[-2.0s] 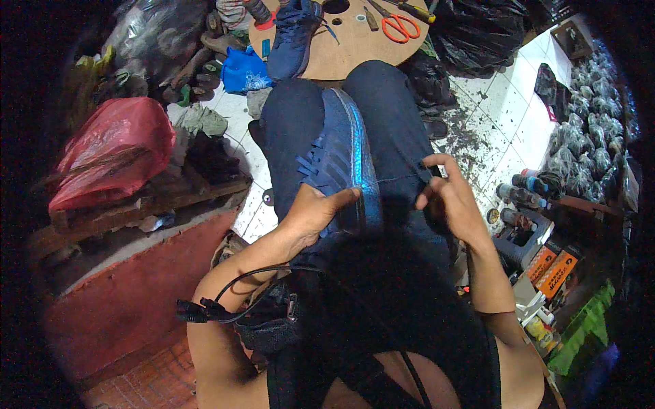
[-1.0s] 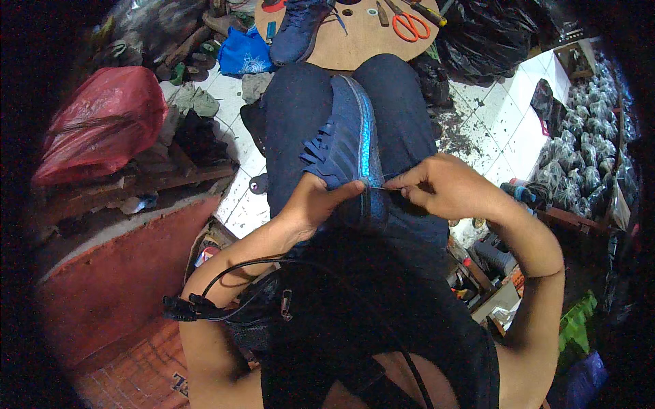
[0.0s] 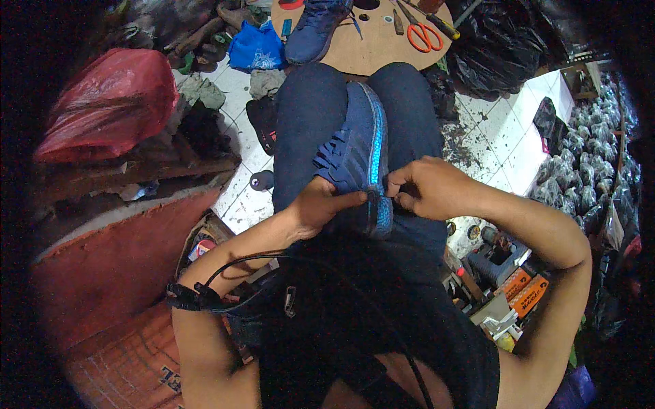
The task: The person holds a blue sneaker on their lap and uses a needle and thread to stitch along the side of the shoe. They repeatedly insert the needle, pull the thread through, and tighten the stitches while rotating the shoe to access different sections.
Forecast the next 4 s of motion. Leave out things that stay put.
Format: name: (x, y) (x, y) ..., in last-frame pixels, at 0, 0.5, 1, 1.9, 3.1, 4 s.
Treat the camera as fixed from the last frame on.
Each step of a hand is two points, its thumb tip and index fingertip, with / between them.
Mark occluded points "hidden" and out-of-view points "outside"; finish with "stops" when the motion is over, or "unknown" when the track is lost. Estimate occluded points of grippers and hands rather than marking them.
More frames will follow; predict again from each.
stitching awl with yellow wooden handle: hidden hidden hidden (396, 183) hidden (410, 186)
left hand: (368, 196)/(371, 181) (332, 197)/(355, 187) (356, 204)/(368, 191) (323, 202)/(320, 204) (336, 202)/(335, 200) (325, 198)/(308, 202)
right hand: (403, 199)/(395, 196) (404, 202)/(399, 199) (401, 202)/(398, 200) (401, 195)/(402, 181) (388, 204)/(418, 193) (412, 234)/(441, 190)

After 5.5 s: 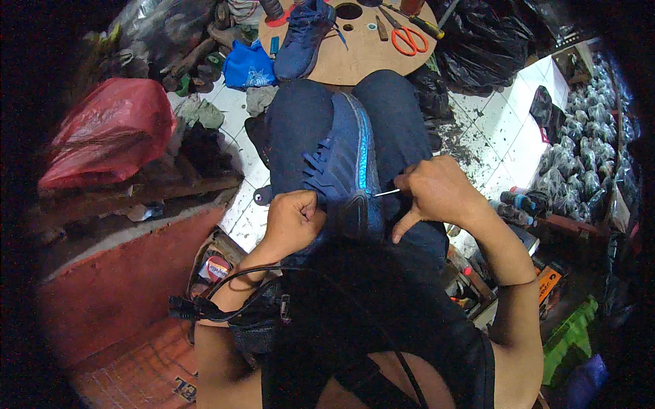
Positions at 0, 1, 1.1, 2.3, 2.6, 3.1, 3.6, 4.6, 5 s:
blue sneaker with shiny sole: (346, 164) (342, 169) (343, 169) (340, 167) (344, 167) (345, 171) (343, 169) (342, 162) (332, 117)
stitching awl with yellow wooden handle: (397, 191) (435, 211) (421, 219) (378, 197) (391, 203) (411, 220) (398, 201) (395, 201) (416, 170)
dark gray plastic heel clip: (354, 215) (349, 218) (349, 218) (344, 219) (349, 215) (350, 215) (346, 217) (351, 212) (357, 175)
left hand: (317, 212)/(303, 215) (341, 203)/(318, 221) (344, 203)/(319, 222) (253, 229)/(245, 237) (249, 233)/(244, 237) (316, 203)/(318, 202) (347, 205)/(336, 195) (358, 197)/(350, 171) (347, 170)/(346, 152)
right hand: (398, 243)/(414, 195) (431, 184)/(414, 189) (422, 187)/(409, 191) (349, 209)/(377, 210) (374, 205)/(388, 206) (404, 219)/(395, 204) (378, 212)/(381, 188) (367, 214)/(375, 182) (378, 180)/(384, 140)

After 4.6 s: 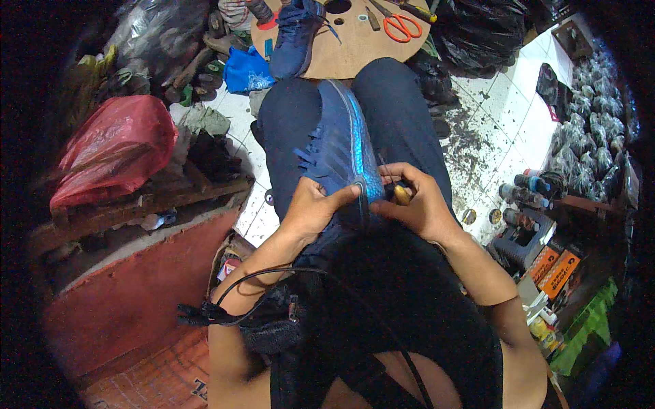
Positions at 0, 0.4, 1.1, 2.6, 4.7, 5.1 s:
blue sneaker with shiny sole: (343, 155) (322, 110) (315, 78) (368, 106) (370, 101) (360, 102)
stitching awl with yellow wooden handle: (399, 190) (413, 156) (402, 113) hidden hidden (458, 117)
dark gray plastic heel clip: (355, 204) (354, 166) (350, 144) (387, 94) (395, 99) (388, 118)
left hand: (360, 189)/(352, 164) (341, 162)/(341, 144) (320, 119)/(333, 98) (357, 104)/(371, 92) (355, 98)/(379, 113) (352, 125)/(368, 112)
right hand: (372, 206)/(378, 172) (374, 169)/(379, 129) (367, 127)/(377, 91) (418, 72)/(387, 70) (435, 120)/(403, 57) (417, 188)/(411, 77)

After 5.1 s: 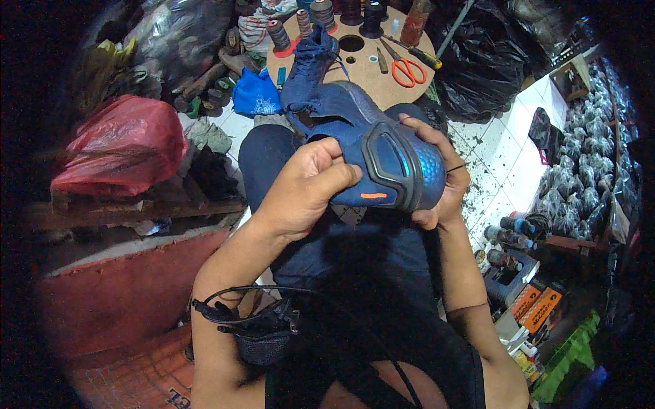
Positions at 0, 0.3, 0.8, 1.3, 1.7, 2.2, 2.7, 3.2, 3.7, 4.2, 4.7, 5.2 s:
blue sneaker with shiny sole: (368, 148) (359, 131) (350, 117) (339, 112) (335, 109) (326, 113) (325, 116) (333, 114) (334, 119) (337, 121) (345, 127) (347, 133)
stitching awl with yellow wooden handle: (452, 169) (455, 175) hidden hidden hidden hidden hidden hidden (419, 192) (414, 190) hidden hidden
dark gray plastic heel clip: (392, 166) (396, 170) (381, 172) (366, 185) (361, 187) (349, 190) (348, 189) (354, 189) (352, 191) (355, 191) (374, 179) (377, 177)
left hand: (360, 169)/(375, 158) (374, 185)/(377, 170) (374, 174)/(376, 153) (361, 160)/(360, 134) (359, 164)/(356, 134) (343, 164)/(349, 151) (343, 161)/(346, 149) (361, 178)/(349, 134) (359, 182)/(346, 129) (364, 181)/(355, 132) (356, 175)/(357, 156) (357, 174)/(357, 143)
right hand: (411, 229)/(415, 129) (401, 234)/(423, 145) (379, 223)/(407, 163) (378, 223)/(391, 184) (376, 221)/(388, 186) (378, 222)/(372, 194) (374, 222)/(372, 191) (379, 217)/(379, 187) (375, 223)/(398, 144) (378, 206)/(389, 148) (411, 171)/(389, 149) (415, 157)/(385, 150)

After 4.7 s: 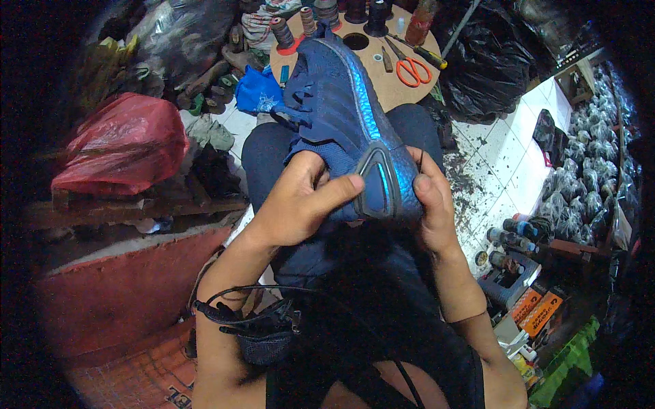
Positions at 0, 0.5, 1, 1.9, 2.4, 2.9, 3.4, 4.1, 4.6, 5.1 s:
blue sneaker with shiny sole: (348, 128) (350, 134) (350, 138) (350, 124) (351, 142) (380, 161) (384, 148) (376, 143) (378, 138) (367, 141)
stitching awl with yellow wooden handle: hidden hidden hidden (452, 182) (441, 163) (425, 120) (428, 83) (440, 97) (455, 133) (515, 132)
dark gray plastic heel clip: (377, 182) (380, 180) (382, 175) (374, 174) (373, 178) (396, 149) (399, 122) (392, 106) (408, 119) (503, 88)
left hand: (358, 178)/(360, 157) (360, 177)/(360, 145) (369, 186)/(357, 157) (364, 198)/(350, 150) (364, 184)/(359, 159) (363, 137)/(378, 140) (377, 125)/(391, 125) (364, 105)/(374, 106) (366, 101)/(379, 103) (349, 111)/(356, 114)
right hand: (415, 175)/(392, 151) (419, 160)/(389, 152) (421, 152)/(388, 152) (405, 175)/(425, 143) (400, 169)/(407, 145) (396, 135)/(407, 142) (398, 94)/(411, 99) (399, 103)/(410, 107) (418, 138)/(423, 138) (517, 112)/(502, 106)

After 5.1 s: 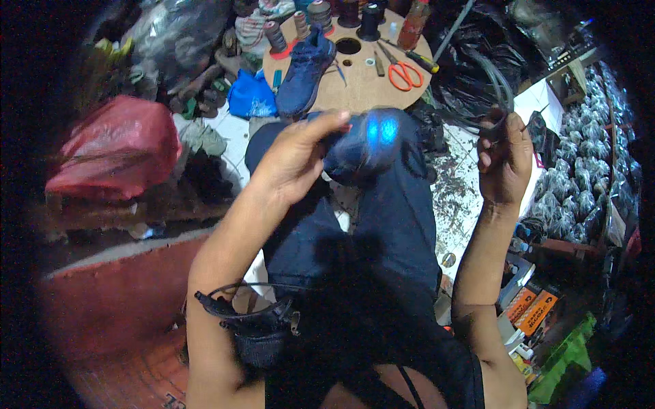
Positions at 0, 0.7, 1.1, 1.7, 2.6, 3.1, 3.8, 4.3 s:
blue sneaker with shiny sole: (360, 145) (338, 173) (337, 177) (340, 169) (342, 173) stops
stitching awl with yellow wooden handle: (507, 135) (391, 69) (398, 69) (402, 192) (394, 191) (388, 218) (488, 172) (411, 191)
dark gray plastic heel clip: (495, 92) (368, 78) (376, 72) (344, 70) stops
left hand: (342, 116)/(349, 119) (356, 217)/(343, 182) (356, 210)/(349, 191) (364, 221)/(349, 191) (356, 229)/(340, 216) (323, 226)/(319, 218) (314, 219)/(304, 223) (338, 232)/(319, 228)
right hand: (509, 115)/(494, 110) (374, 64)/(376, 74) (381, 69)/(389, 75) (379, 197)/(387, 200) (401, 194)/(404, 188) (390, 217)/(393, 214) (490, 152)/(490, 136) (387, 191)/(401, 205)

